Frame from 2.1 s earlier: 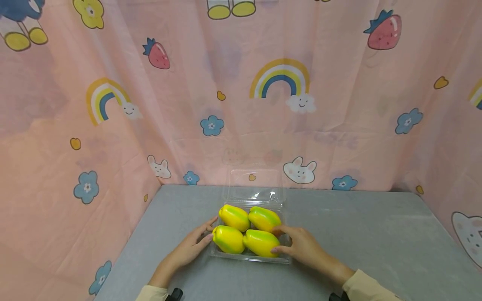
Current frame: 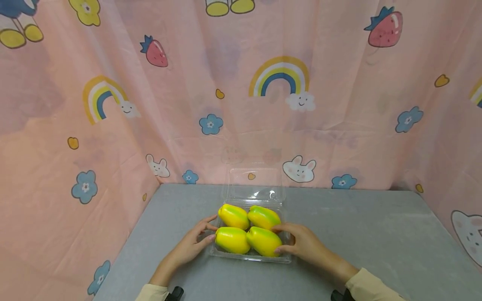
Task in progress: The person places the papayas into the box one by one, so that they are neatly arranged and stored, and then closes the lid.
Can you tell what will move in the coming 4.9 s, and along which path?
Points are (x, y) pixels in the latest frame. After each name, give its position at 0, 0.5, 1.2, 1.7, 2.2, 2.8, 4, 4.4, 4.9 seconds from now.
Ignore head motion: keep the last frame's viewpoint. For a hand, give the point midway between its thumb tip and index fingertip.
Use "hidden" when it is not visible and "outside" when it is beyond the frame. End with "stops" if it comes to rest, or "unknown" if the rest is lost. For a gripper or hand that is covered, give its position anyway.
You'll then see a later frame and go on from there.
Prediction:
left hand: (225, 233) (224, 231) (223, 216) (228, 209) (234, 210) (232, 212) (227, 198) (228, 192) (230, 187)
right hand: (278, 239) (280, 234) (284, 227) (286, 232) (285, 233) (285, 233) (294, 201) (291, 190) (290, 186)

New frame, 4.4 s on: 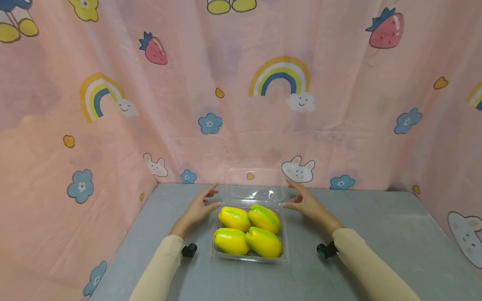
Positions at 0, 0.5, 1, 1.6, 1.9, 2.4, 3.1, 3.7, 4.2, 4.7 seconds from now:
left hand: (227, 192) (229, 187) (229, 187) (230, 186) (230, 184) (229, 182) (226, 184) (223, 190) (221, 197) (217, 201)
right hand: (291, 191) (290, 186) (288, 186) (288, 186) (289, 184) (290, 182) (291, 184) (291, 189) (293, 197) (296, 205)

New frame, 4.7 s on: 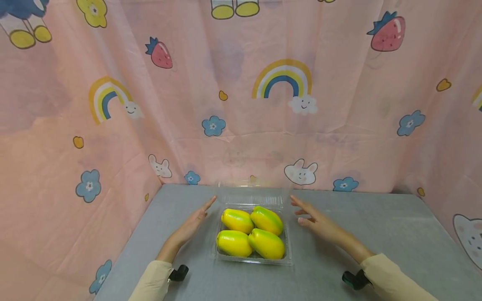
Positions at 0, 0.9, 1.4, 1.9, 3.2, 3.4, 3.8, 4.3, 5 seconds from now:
left hand: (220, 202) (220, 217) (223, 224) (226, 230) stops
right hand: (298, 206) (297, 220) (294, 227) (292, 232) (292, 237) stops

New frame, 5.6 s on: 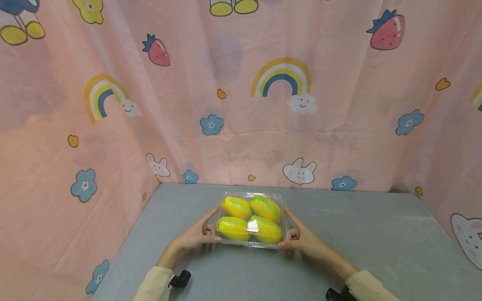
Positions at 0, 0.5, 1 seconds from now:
yellow-green papaya: (265, 230) (263, 220) (263, 211)
yellow-green papaya: (233, 229) (234, 220) (235, 211)
yellow-green papaya: (237, 208) (237, 200) (237, 195)
clear plastic clamshell box: (251, 221) (250, 211) (251, 204)
left hand: (227, 221) (229, 212) (231, 205)
right hand: (288, 224) (285, 213) (284, 206)

